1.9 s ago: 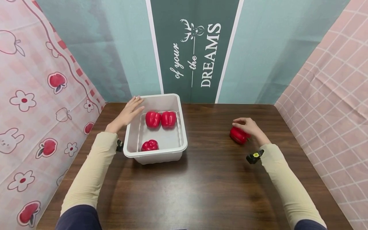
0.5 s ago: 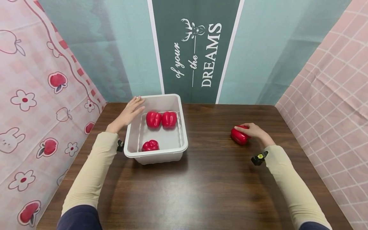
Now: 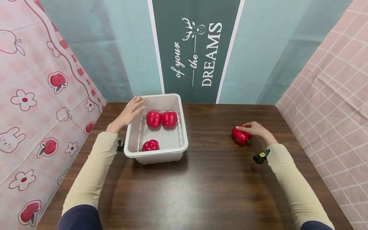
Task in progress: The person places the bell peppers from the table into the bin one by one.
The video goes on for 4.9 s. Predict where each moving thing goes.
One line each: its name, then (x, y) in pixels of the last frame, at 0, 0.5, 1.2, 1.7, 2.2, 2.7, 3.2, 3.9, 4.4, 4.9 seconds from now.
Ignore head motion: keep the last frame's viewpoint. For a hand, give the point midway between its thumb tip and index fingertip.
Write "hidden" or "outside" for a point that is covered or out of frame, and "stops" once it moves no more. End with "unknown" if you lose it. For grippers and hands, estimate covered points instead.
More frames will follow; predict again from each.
red bell pepper: (241, 135) (240, 136) (236, 133) (233, 131) (229, 129) (228, 128) (224, 127) (219, 125) (216, 122) (214, 120)
right hand: (246, 128) (245, 128) (241, 127) (237, 124) (234, 122) (232, 121) (228, 120) (224, 117) (220, 114) (218, 113)

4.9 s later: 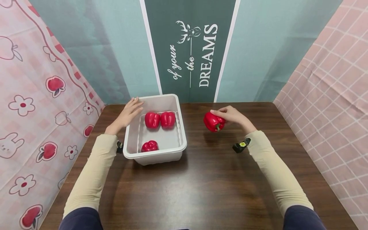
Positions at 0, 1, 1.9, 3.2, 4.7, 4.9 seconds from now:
red bell pepper: (214, 121) (211, 122) (207, 120) (197, 117) (191, 119) (190, 118)
right hand: (218, 114) (215, 114) (210, 112) (200, 108) (192, 110) (192, 110)

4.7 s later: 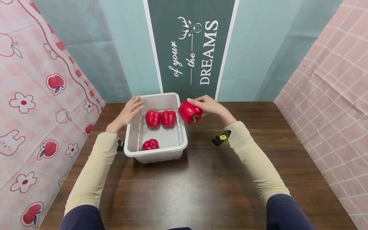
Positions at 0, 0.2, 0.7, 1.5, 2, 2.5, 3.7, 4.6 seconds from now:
red bell pepper: (190, 112) (189, 111) (186, 110) (182, 112) (181, 111) (179, 111) (173, 113) (168, 111)
right hand: (192, 104) (192, 103) (188, 103) (184, 104) (183, 103) (181, 103) (174, 104) (169, 101)

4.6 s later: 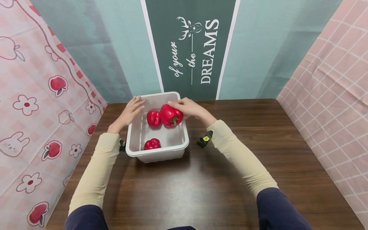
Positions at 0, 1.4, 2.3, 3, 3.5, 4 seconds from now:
red bell pepper: (171, 116) (168, 125) (166, 123) (165, 124) (175, 140) (175, 140)
right hand: (172, 106) (167, 115) (165, 115) (164, 115) (168, 109) (171, 108)

